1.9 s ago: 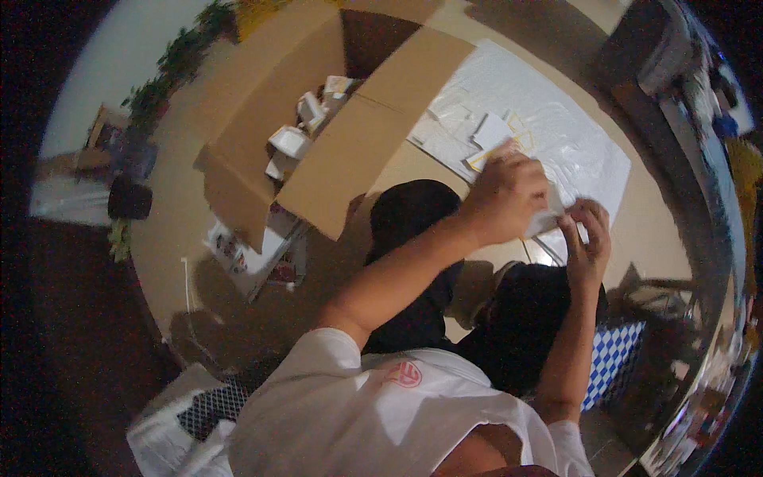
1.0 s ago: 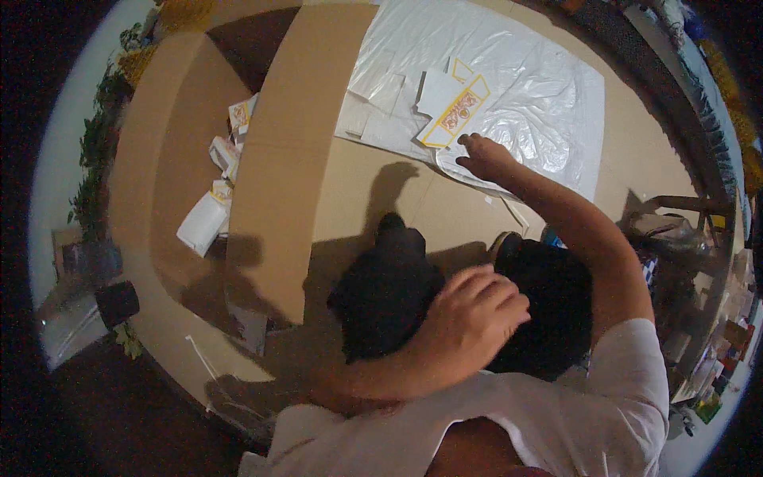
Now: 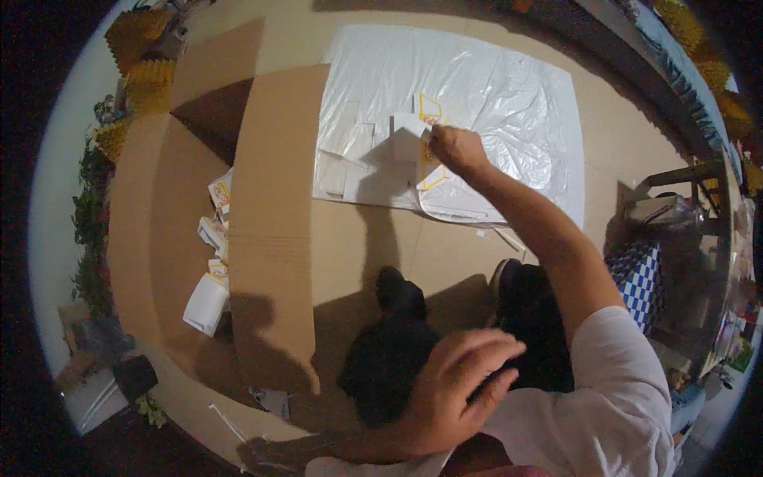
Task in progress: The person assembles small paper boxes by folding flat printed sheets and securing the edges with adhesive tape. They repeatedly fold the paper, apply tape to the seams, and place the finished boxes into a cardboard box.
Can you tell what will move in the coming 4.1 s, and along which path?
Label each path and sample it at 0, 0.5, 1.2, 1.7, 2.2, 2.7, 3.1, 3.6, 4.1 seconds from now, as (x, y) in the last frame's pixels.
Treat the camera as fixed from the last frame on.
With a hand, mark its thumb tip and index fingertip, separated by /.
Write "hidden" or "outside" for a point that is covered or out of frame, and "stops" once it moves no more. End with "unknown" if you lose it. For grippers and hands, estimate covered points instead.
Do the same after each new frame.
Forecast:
printed paper box sheet with yellow border: (417, 141) (485, 228) (533, 248) (519, 252) (512, 253) (526, 275) (539, 295) (549, 281) (518, 185)
left hand: (510, 375)/(518, 345) (492, 290)/(453, 234) (564, 176)/(548, 147) (553, 162)/(519, 142) (522, 153)/(508, 126) (576, 178)/(541, 100) (627, 228)/(589, 148) (599, 267)/(584, 234) (533, 205)/(521, 169)
right hand: (435, 141)/(441, 139) (543, 160)/(511, 129) (630, 169)/(611, 154) (604, 168)/(579, 161) (600, 161)/(553, 163) (605, 168)/(554, 169) (601, 176)/(580, 134) (632, 148)/(614, 138) (635, 140)/(624, 121)

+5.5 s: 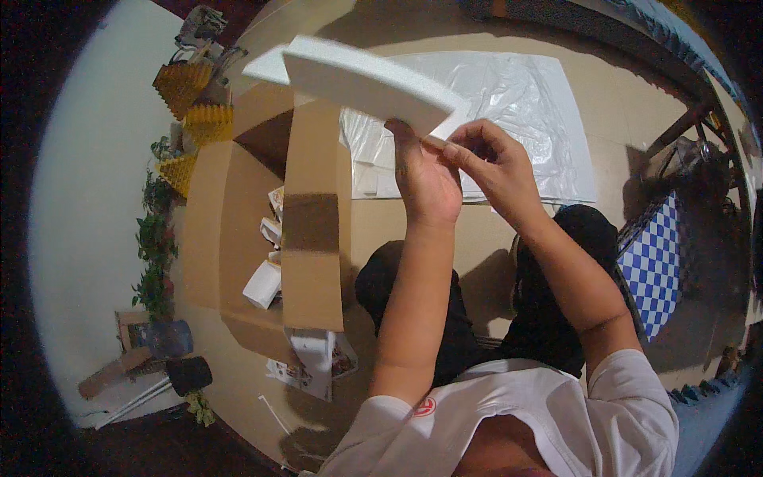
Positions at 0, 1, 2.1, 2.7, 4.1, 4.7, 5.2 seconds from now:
printed paper box sheet with yellow border: (370, 86) (405, 56) (492, 140) (471, 210) (456, 205) (462, 196) (467, 176)
left hand: (388, 122)/(422, 100) (426, 121)/(440, 110) (501, 191)/(512, 136) (462, 159)/(451, 125) (404, 117)/(411, 118) (452, 126)/(402, 98) (453, 128)/(434, 111)
right hand: (453, 152)/(459, 146) (505, 107)/(508, 95) (529, 103)/(508, 99) (460, 159)/(444, 164) (474, 121)/(451, 130) (470, 114)/(454, 123) (467, 115)/(450, 126)

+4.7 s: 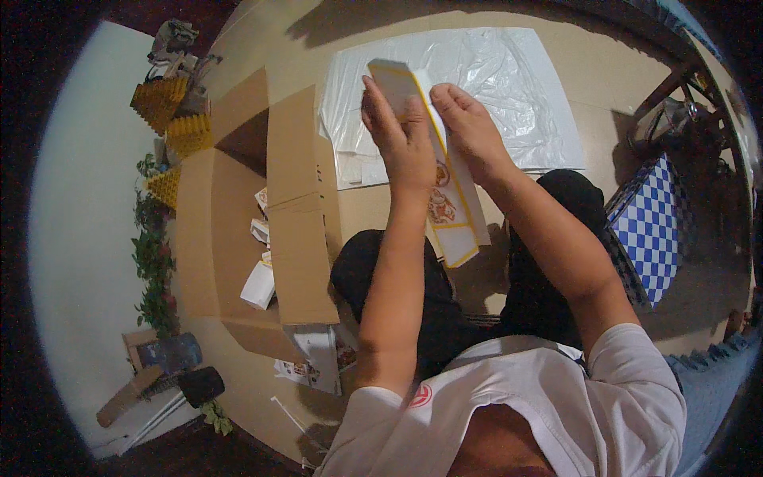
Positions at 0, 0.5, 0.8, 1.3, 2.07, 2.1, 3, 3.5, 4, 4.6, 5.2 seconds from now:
printed paper box sheet with yellow border: (439, 173) (441, 152) (393, 135) (371, 108) (381, 76) (389, 76) (449, 128) (453, 137) (457, 144) (446, 129) (417, 97)
left hand: (419, 102)/(366, 82) (421, 105)/(402, 91) (365, 104)/(343, 105) (376, 104)/(347, 103) (421, 115)/(370, 91) (432, 119)/(378, 90) (405, 105)/(408, 85) (416, 121)/(416, 122) (442, 144)/(435, 151) (450, 150)/(441, 149) (444, 131)/(443, 130)
right hand: (436, 89)/(423, 100) (433, 90)/(418, 103) (410, 155)/(412, 152) (410, 149)/(409, 156) (432, 102)/(429, 90) (434, 99)/(432, 86) (454, 109)/(445, 92) (467, 118)/(459, 106) (465, 136)/(464, 130) (458, 126)/(453, 113) (452, 119)/(440, 101)

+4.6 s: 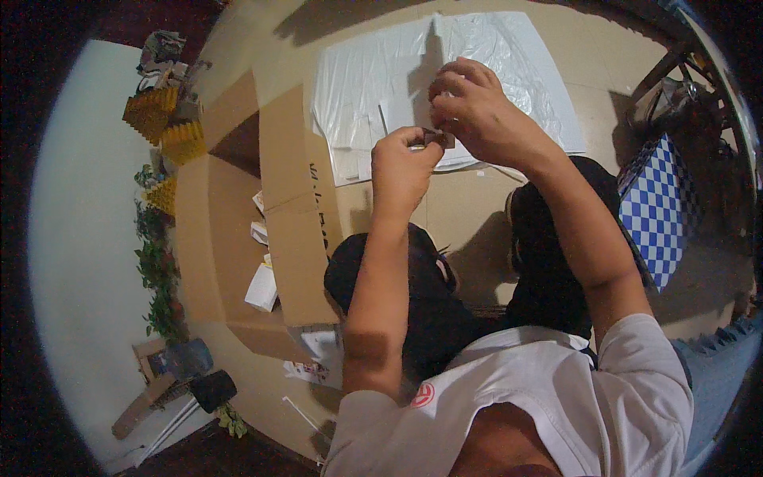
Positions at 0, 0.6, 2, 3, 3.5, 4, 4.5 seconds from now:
printed paper box sheet with yellow border: (438, 119) (405, 88) (447, 125) (486, 126) (484, 126) (438, 98) (415, 75)
left hand: (443, 141)/(434, 140) (435, 122)/(435, 121) (461, 136)/(454, 142) (483, 138)/(476, 141) (479, 134)/(474, 136) (470, 123)/(468, 129) (485, 119)/(479, 118)
right hand: (450, 116)/(443, 102) (443, 109)/(429, 91) (573, 130)/(565, 123) (559, 192)/(558, 195) (560, 197)/(557, 200) (537, 175)/(536, 173) (504, 114)/(504, 80)

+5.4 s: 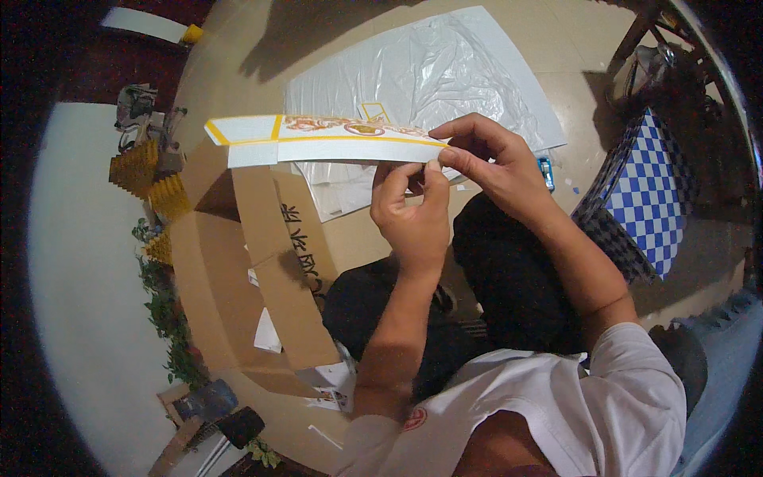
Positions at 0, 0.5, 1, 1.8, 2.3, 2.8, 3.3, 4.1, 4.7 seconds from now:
printed paper box sheet with yellow border: (340, 137) (385, 124) (443, 153) (417, 153) (411, 200) (407, 207) (401, 213) (403, 216) (416, 220)
left hand: (433, 163)/(429, 162) (431, 162)/(438, 153) (461, 257)/(456, 242) (403, 189)/(401, 177) (370, 177)/(378, 175) (356, 175)/(366, 175) (347, 174)/(364, 178) (362, 170)/(374, 178) (377, 168)/(394, 170)
right hand: (446, 155)/(441, 141) (451, 163)/(446, 115) (456, 81)/(455, 33) (417, 132)/(415, 69) (450, 97)/(433, 97) (446, 104)/(428, 119) (440, 129)/(429, 143) (425, 176)/(426, 175) (438, 173)/(426, 168)

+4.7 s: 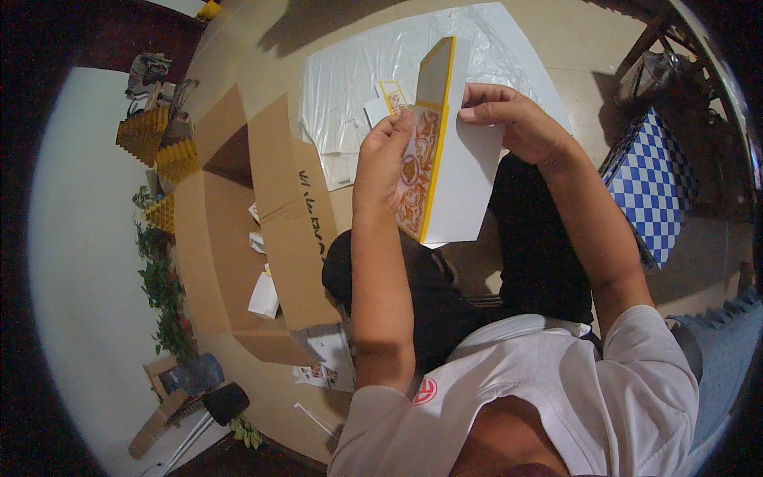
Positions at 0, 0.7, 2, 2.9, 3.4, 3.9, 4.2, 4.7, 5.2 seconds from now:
printed paper box sheet with yellow border: (438, 161) (423, 142) (441, 153) (456, 145) (458, 136) (451, 142) (451, 122) (434, 120) (440, 145)
left hand: (406, 113)/(419, 119) (392, 110)/(395, 117) (416, 118)/(416, 123) (443, 134)/(430, 130) (447, 135)/(441, 131) (450, 125)/(445, 131) (458, 130)/(453, 131) (424, 123)/(421, 113) (429, 111)/(428, 111)
right hand: (463, 115)/(452, 113) (472, 83)/(457, 69) (447, 82)/(450, 96) (447, 115)/(440, 116) (445, 120)/(413, 95) (451, 93)/(436, 75) (448, 110)/(426, 81) (464, 74)/(452, 73) (450, 104)/(445, 97)

